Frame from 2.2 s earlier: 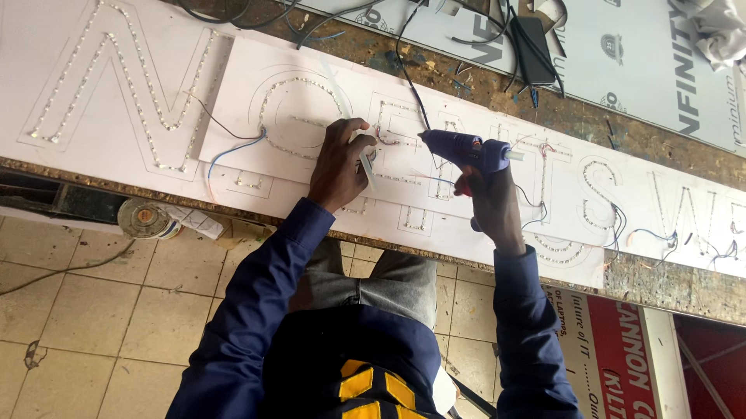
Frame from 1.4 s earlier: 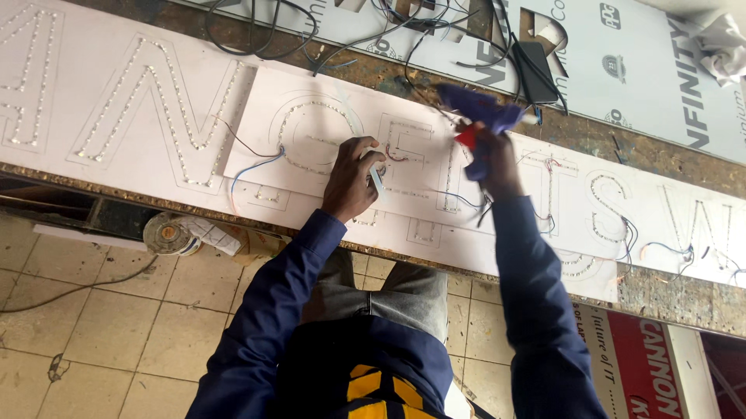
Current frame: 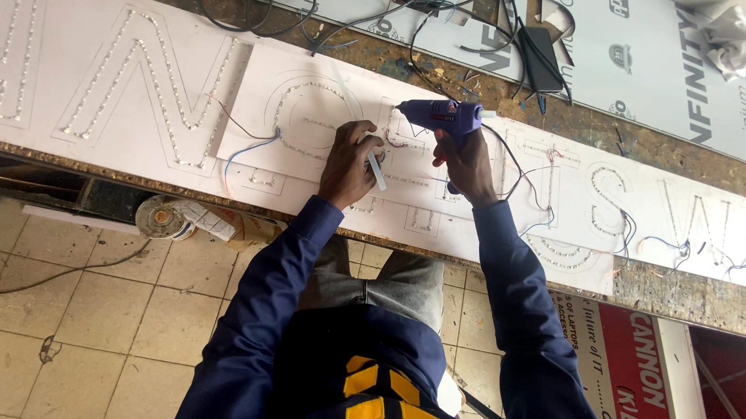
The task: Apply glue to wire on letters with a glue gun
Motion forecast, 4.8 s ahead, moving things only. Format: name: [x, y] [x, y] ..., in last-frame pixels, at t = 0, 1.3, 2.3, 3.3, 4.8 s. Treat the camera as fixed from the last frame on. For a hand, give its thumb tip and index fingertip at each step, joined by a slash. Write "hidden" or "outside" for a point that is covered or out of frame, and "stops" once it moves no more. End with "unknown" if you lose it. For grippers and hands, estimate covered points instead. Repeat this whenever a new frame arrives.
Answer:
blue hot glue gun: [444, 118] [484, 122] [481, 131] [491, 138] [479, 155]
right hand: [435, 127]/[444, 129] [473, 135]/[481, 134] [469, 147]/[480, 146] [474, 157]/[487, 152] [473, 172]/[480, 169]

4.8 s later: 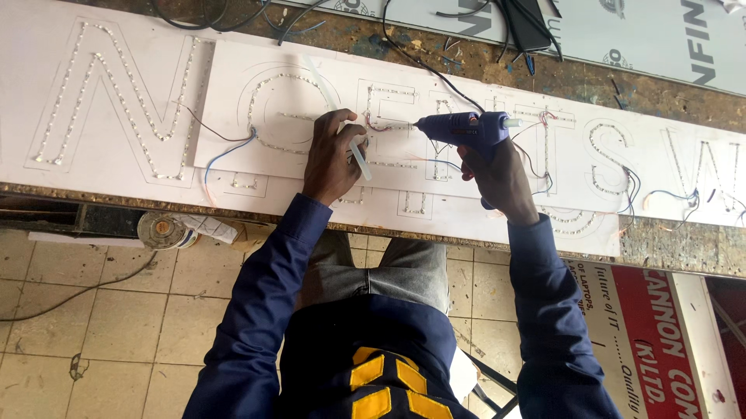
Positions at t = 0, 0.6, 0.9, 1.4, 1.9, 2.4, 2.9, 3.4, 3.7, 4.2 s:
blue hot glue gun: [465, 129] [465, 131] [440, 152] [427, 156] [426, 159] [442, 148] [483, 152] [478, 171] stops
right hand: [460, 148]/[468, 144] [459, 143]/[466, 140] [433, 171]/[441, 163] [425, 177]/[428, 173] [424, 182]/[431, 174] [436, 171]/[451, 160] [486, 174]/[484, 175] [473, 191]/[476, 181] [478, 190]/[477, 179] [479, 193]/[477, 180]

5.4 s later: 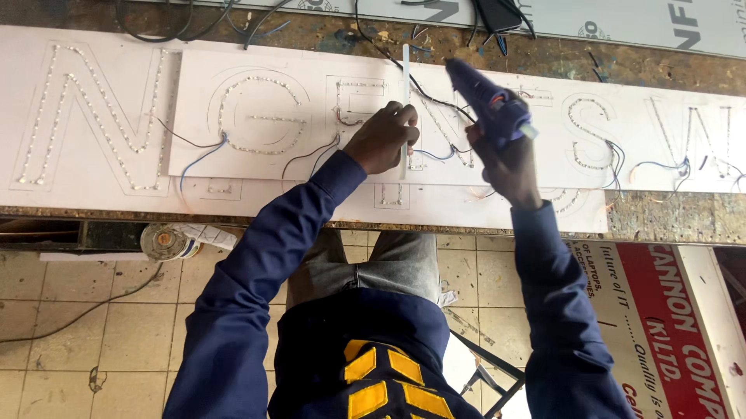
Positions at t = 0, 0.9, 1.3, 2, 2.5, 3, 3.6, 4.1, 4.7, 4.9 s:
blue hot glue gun: [491, 106] [510, 128] [533, 138] [518, 147] [519, 160] [504, 162] stops
translucent glue stick: [406, 111] [440, 129] [434, 131] [433, 143] [438, 150] [437, 154] [443, 165] stops
left hand: [407, 149]/[405, 147] [442, 170]/[441, 167] [438, 169]/[450, 160] [438, 181]/[453, 171] [441, 177]/[454, 172] [438, 182]/[450, 173] [440, 192]/[457, 183] stops
right hand: [471, 128]/[474, 129] [497, 150]/[507, 133] [530, 155]/[535, 140] [514, 158]/[513, 153] [513, 171]/[518, 165] [495, 172]/[505, 167] stops

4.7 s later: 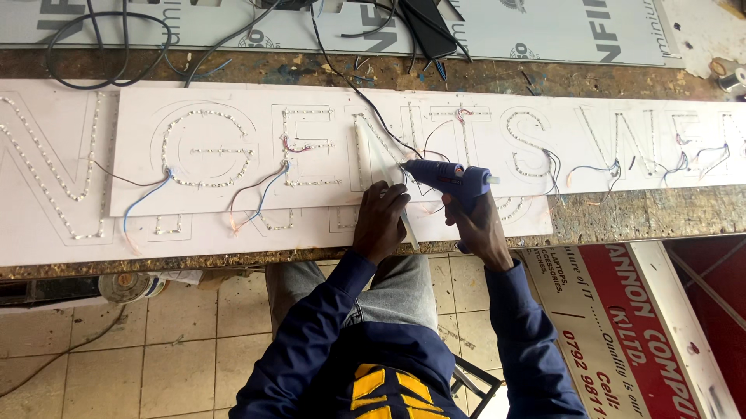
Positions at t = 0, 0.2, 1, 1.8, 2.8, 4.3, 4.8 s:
blue hot glue gun: [450, 178] [451, 180] [454, 180] [478, 177] [428, 139] [405, 123] [415, 124]
translucent glue stick: [394, 187] [394, 187] [394, 187] [392, 187] [318, 120] stops
left hand: [395, 215]/[408, 201] [396, 214]/[409, 202] [396, 211]/[408, 201] [396, 210]/[407, 201] [345, 141]/[341, 136] [341, 145]/[342, 141] [342, 146]/[342, 142]
right hand: [442, 194]/[452, 185] [443, 197]/[453, 188] [445, 199]/[455, 187] [469, 191]/[473, 182] [423, 145]/[424, 147] [394, 139]/[407, 125] [403, 140]/[415, 129]

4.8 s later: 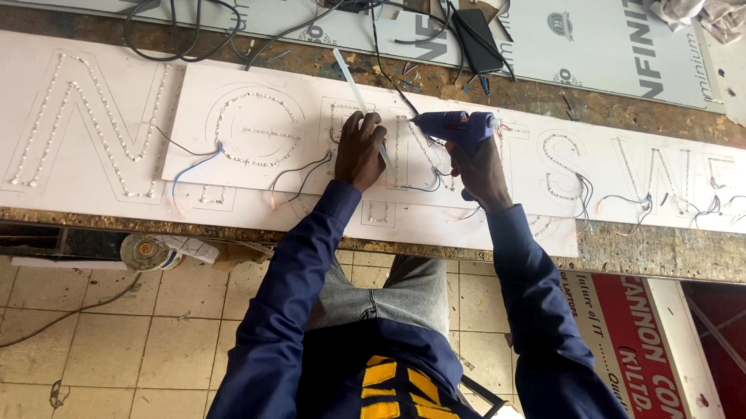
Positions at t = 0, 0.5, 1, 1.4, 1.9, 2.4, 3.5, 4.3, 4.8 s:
blue hot glue gun: [457, 127] [448, 127] [491, 127] [519, 134] [517, 127] [511, 124] [509, 126] [525, 152] [484, 167]
left hand: [381, 140]/[382, 137] [380, 140]/[382, 136] [383, 140]/[384, 135] [393, 143]/[392, 131] [389, 143]/[386, 139] [386, 143]/[385, 139] [387, 143]/[386, 139] [377, 113]/[378, 115] [385, 120]/[381, 117]
right hand: [444, 140]/[456, 133] [444, 142]/[454, 133] [484, 139]/[491, 131] [499, 142]/[507, 136] [490, 132]/[498, 129] [483, 135]/[497, 131] [485, 137]/[497, 135] [478, 161]/[492, 144] [439, 177]/[437, 166]

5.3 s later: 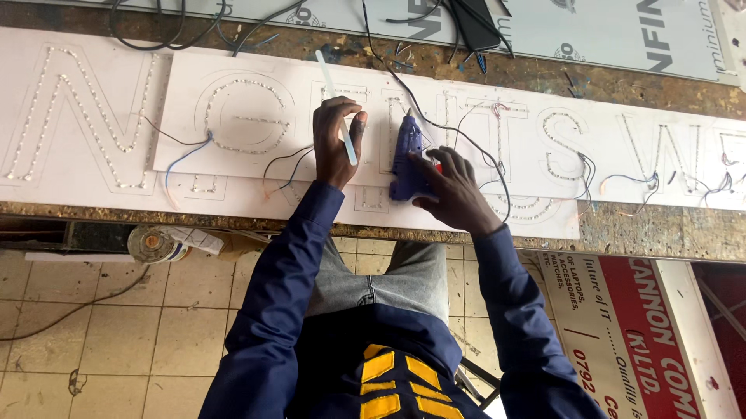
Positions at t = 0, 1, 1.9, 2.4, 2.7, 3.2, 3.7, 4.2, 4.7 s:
translucent glue stick: [337, 107] [340, 106] [326, 99] [319, 104] [326, 122] [315, 138] [323, 146] [339, 153] [328, 150]
left hand: [365, 114]/[361, 111] [362, 107]/[361, 102] [356, 102]/[354, 97] [350, 119]/[349, 118] [354, 144]/[352, 143] [339, 160]/[342, 155] [347, 168]/[347, 165] [358, 178]/[353, 182] [353, 175]/[347, 177]
right hand: [417, 197]/[414, 151] [372, 153]/[374, 159] [364, 151]/[364, 154] [397, 122]/[394, 132] [384, 140]/[383, 140] [383, 148]/[368, 141] [392, 164]/[388, 158] [415, 201]/[416, 157] [432, 172]/[430, 141]

